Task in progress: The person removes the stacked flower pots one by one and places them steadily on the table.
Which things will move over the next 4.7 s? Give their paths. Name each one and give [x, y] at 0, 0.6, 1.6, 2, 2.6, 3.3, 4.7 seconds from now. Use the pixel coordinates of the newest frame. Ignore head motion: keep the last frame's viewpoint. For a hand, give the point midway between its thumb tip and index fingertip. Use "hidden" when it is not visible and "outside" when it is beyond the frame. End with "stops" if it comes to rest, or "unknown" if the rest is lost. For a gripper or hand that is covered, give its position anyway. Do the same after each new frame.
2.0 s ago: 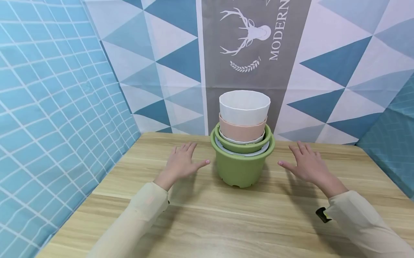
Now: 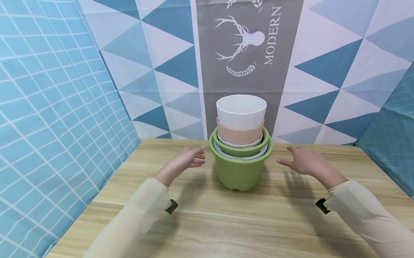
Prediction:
left hand: [200, 150] [204, 146] [207, 145] [208, 144] stops
right hand: [280, 155] [283, 151] [279, 138] [278, 131] [275, 120] [274, 111] [268, 102]

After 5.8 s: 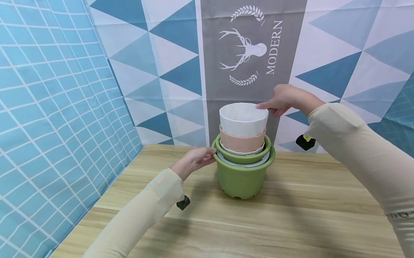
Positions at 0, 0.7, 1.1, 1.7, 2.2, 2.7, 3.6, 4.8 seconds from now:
right hand: [261, 109] [257, 109] [258, 118] [263, 118] stops

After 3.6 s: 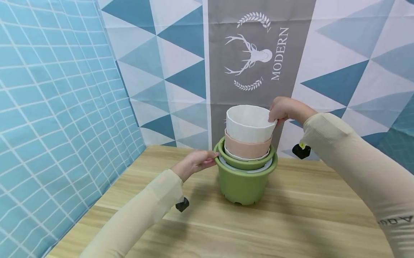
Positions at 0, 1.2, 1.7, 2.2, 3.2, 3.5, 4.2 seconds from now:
white flower pot: [250, 125] [253, 124] [255, 121] [256, 120] stops
right hand: [266, 122] [267, 121] [270, 121] [271, 121] [271, 122] [272, 122] [276, 121]

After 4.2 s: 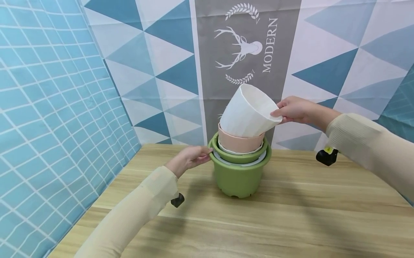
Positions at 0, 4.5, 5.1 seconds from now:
white flower pot: [250, 113] [289, 111] [292, 115]
right hand: [267, 115] [301, 121] [306, 123]

